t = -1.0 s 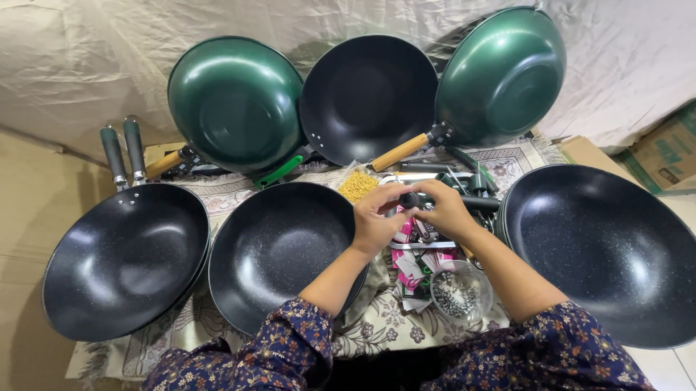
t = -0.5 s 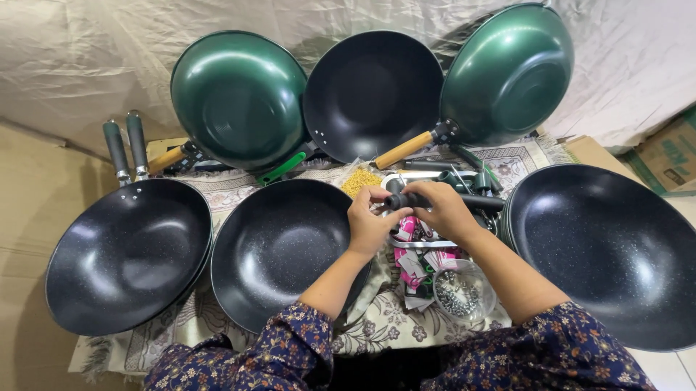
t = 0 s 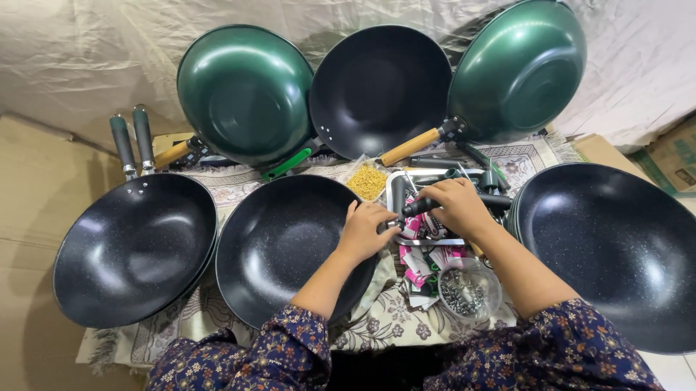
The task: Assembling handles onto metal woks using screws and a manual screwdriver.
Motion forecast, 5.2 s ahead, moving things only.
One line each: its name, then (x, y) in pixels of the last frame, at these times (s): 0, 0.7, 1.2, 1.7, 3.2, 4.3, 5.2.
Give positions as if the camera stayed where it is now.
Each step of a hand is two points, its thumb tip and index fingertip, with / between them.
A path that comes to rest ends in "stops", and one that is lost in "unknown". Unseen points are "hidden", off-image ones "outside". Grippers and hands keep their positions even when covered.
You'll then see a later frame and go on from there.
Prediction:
black wok handle: (425, 204) (420, 212) (419, 214) (417, 217) (413, 220) (417, 219) (424, 215)
right hand: (431, 214)/(421, 197) (431, 219)/(419, 202) (431, 220)/(418, 204) (428, 225)/(417, 210) (419, 233)/(409, 214) (436, 228)/(424, 211) (446, 226)/(436, 206)

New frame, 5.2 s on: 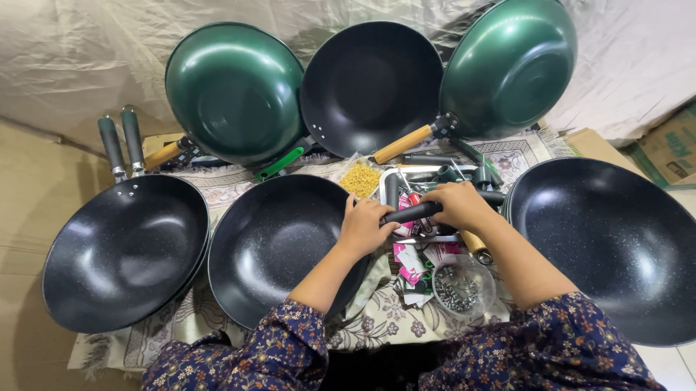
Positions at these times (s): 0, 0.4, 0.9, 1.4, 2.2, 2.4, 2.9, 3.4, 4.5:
black wok handle: (413, 213) (427, 209) (442, 200) stops
long metal screw: hidden hidden hidden hidden (485, 128) (485, 132) (466, 144) (468, 136) (486, 170)
left hand: (397, 227)/(392, 213) (412, 210)/(404, 193) (452, 175)/(454, 170) (461, 170)/(462, 159) (450, 173)/(458, 160) (457, 171)/(462, 158) (462, 189)/(460, 182) (453, 191)/(451, 187) (438, 182)/(437, 182)
right hand: (435, 222)/(426, 203) (450, 202)/(443, 178) (471, 170)/(470, 172) (479, 172)/(480, 178) (483, 142)/(487, 143) (480, 138)/(485, 140) (463, 154)/(459, 156) (464, 165)/(462, 159) (523, 175)/(515, 174)

